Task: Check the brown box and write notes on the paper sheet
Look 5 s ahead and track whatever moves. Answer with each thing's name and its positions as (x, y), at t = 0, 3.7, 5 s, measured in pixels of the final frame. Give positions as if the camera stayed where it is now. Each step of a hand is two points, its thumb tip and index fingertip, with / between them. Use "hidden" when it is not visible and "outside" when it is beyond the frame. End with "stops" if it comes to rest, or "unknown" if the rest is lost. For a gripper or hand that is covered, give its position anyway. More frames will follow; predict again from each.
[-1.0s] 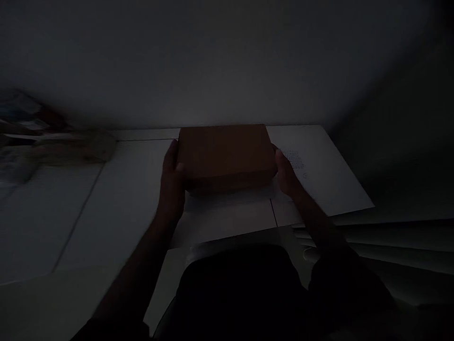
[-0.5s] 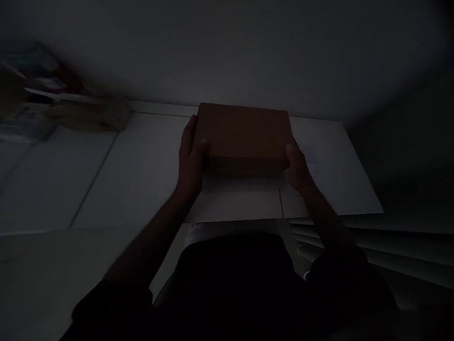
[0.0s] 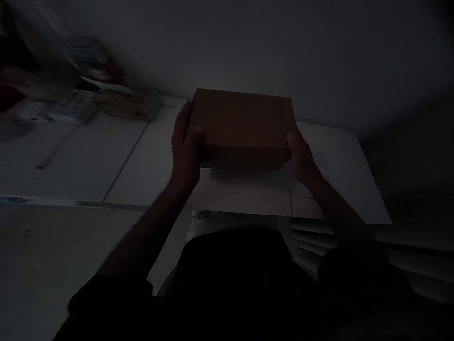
brown cardboard box: (244, 128) (215, 160) (215, 160)
left hand: (202, 128)/(189, 103) (93, 146)/(100, 134) (315, 218)/(323, 210)
right hand: (290, 133)/(277, 118) (216, 121)/(215, 131) (308, 157)/(313, 157)

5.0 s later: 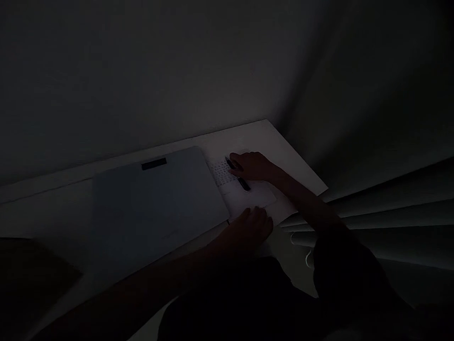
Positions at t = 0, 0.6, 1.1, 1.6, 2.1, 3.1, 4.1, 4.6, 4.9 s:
black pen: (238, 174) (245, 151) (276, 151) (281, 158) (278, 159) (277, 158) (278, 157) (278, 156) (285, 156)
left hand: (265, 235)/(270, 219) (264, 239)/(268, 219) (264, 236)/(267, 217) (262, 197)/(264, 184) stops
right hand: (231, 172)/(237, 167) (243, 138)/(241, 140) (258, 149)/(254, 156) (259, 156)/(264, 165) (256, 161)/(265, 167) (257, 161)/(266, 166) (257, 160)/(266, 166) (258, 159)/(266, 167) (261, 153)/(269, 162)

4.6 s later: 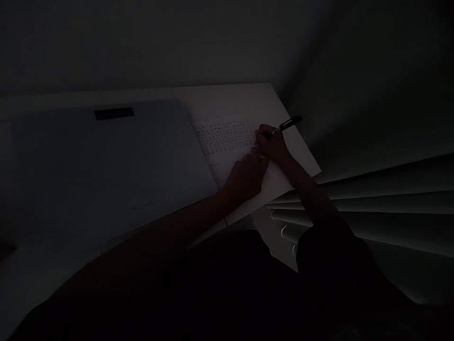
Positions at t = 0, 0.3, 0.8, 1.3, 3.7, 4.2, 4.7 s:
black pen: (279, 129) (288, 130) (261, 135) (229, 133) (227, 137) stops
left hand: (256, 172)/(259, 161) (257, 172)/(259, 162) (258, 188)/(266, 178) (190, 259)/(202, 233) unknown
right hand: (256, 130)/(264, 140) (261, 122)/(268, 135) (249, 123)/(246, 117) (232, 122)/(217, 116) unknown

